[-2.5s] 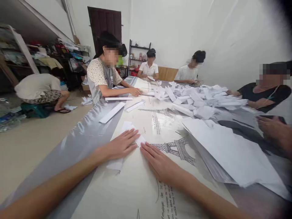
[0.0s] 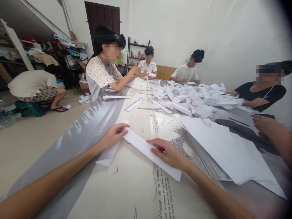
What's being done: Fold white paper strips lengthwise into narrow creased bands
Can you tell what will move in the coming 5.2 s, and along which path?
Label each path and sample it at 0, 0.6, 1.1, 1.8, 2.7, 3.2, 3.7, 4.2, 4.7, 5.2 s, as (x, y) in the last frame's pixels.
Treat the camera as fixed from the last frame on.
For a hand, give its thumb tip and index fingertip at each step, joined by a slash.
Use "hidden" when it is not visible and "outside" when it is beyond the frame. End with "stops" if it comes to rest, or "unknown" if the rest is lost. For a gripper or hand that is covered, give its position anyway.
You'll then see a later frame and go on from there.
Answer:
white paper strip: (148, 151) (151, 154) (153, 156) (153, 156) (145, 148) (147, 150) stops
narrow folded white paper band: (162, 106) (162, 106) (162, 107) (137, 106) stops
left hand: (129, 130)/(130, 128) (129, 132)/(131, 132) (130, 133)/(131, 133) (130, 134)/(131, 134) (127, 130)/(128, 128) (129, 137)/(133, 139) (131, 139)/(134, 139) (135, 144)/(134, 134) (133, 142)/(134, 131) (135, 142)/(135, 131)
right hand: (153, 149)/(146, 144) (162, 117)/(164, 114) (164, 116)/(166, 114) (144, 119)/(142, 113) (147, 147)/(139, 144) (147, 148)/(137, 142) (147, 149)/(137, 142) (147, 149)/(136, 143) (148, 151)/(139, 146) (148, 151)/(138, 145)

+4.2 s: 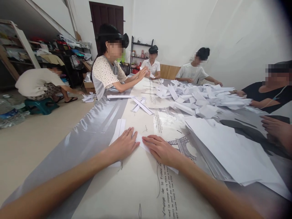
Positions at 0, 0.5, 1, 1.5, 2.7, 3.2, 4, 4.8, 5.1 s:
left hand: (139, 143)/(138, 133) (137, 141)/(137, 130) (139, 141)/(138, 130) (138, 143)/(143, 134) (137, 139)/(141, 132) (138, 141)/(142, 139) (138, 139)/(134, 144) (132, 134)/(129, 139) (135, 139)/(131, 144)
right hand: (151, 148)/(140, 142) (152, 150)/(143, 145) (152, 150)/(142, 144) (151, 151)/(143, 145) (152, 146)/(154, 149) (149, 142)/(149, 142) (152, 143)/(156, 152) (155, 144)/(156, 150) (153, 146)/(153, 151)

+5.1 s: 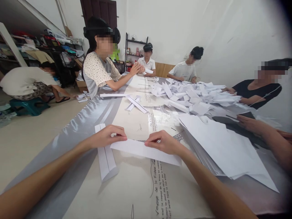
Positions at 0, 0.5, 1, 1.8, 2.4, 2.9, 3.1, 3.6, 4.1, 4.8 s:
white paper strip: (145, 150) (131, 134) (136, 130) (145, 146) (153, 154) (152, 154) (148, 160) stops
left hand: (128, 139)/(123, 144) (114, 127)/(111, 132) (113, 127)/(110, 132) (138, 149)/(130, 158) (135, 147)/(139, 141) (133, 146)/(139, 139) (133, 145)/(135, 140) (130, 144)/(133, 139) (128, 142)/(133, 137) (128, 140)/(134, 139)
right hand: (146, 145)/(146, 150) (159, 133)/(160, 138) (164, 121)/(164, 127) (151, 128)/(148, 124) (145, 141)/(140, 134) (140, 144)/(135, 134) (142, 142)/(134, 137) (139, 149)/(131, 142) stops

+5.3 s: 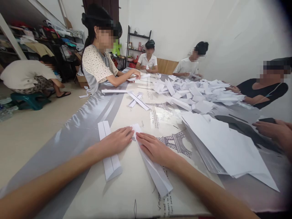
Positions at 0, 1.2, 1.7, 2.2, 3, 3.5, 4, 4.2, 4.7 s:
white paper strip: (150, 158) (151, 158) (149, 156) (139, 152) stops
left hand: (131, 140)/(135, 136) (139, 141)/(137, 130) (139, 143)/(138, 128) (133, 139)/(134, 126) (134, 141)/(134, 126) (137, 143)/(135, 124) (137, 144)/(135, 129) stops
right hand: (142, 146)/(135, 138) (142, 146)/(137, 141) (144, 153)/(141, 154) (139, 170)/(133, 166) (143, 183)/(136, 170) (143, 182)/(136, 171) (143, 182)/(136, 172) (141, 175)/(136, 172) (143, 188)/(136, 173)

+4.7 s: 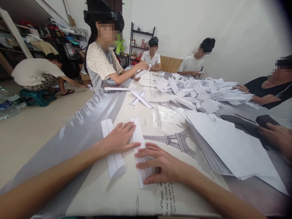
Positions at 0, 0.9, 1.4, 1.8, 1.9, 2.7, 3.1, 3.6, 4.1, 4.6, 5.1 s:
white paper strip: (141, 150) (140, 151) (140, 151) (139, 149) (139, 150) (143, 148) (143, 148) (144, 148) (145, 148) (146, 148) (148, 139)
left hand: (140, 144)/(137, 127) (139, 137)/(137, 125) (136, 130)/(137, 122) (135, 124)/(136, 124) (135, 124)/(136, 124) (131, 126)/(130, 129) (133, 128)/(130, 131) (132, 127)/(131, 130) (132, 127)/(131, 131) (133, 129)/(131, 131) (134, 132)/(134, 129)
right hand: (145, 186)/(138, 170) (144, 187)/(139, 177) (142, 172)/(139, 174) unknown

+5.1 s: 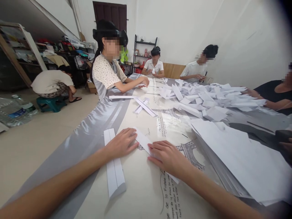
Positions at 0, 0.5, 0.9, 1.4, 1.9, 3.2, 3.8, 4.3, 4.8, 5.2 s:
white paper strip: (152, 151) (156, 143) (156, 144) (157, 143) (159, 148) (160, 158) (161, 162) (160, 161) stops
left hand: (138, 143)/(138, 139) (138, 141)/(136, 142) (137, 141)/(136, 143) (135, 133)/(133, 137) (137, 141)/(141, 141) (140, 142)/(141, 145) (138, 143)/(143, 147) (136, 146)/(140, 147) (140, 146)/(138, 148) (143, 148)/(138, 144)
right hand: (150, 156)/(148, 153) (163, 148)/(153, 147) (157, 150)/(154, 149) (167, 141)/(161, 141) (162, 146)/(160, 147) (159, 154)/(150, 149) (156, 161)/(153, 158) (156, 159)/(150, 159) (155, 159)/(146, 154) (154, 154)/(145, 150)

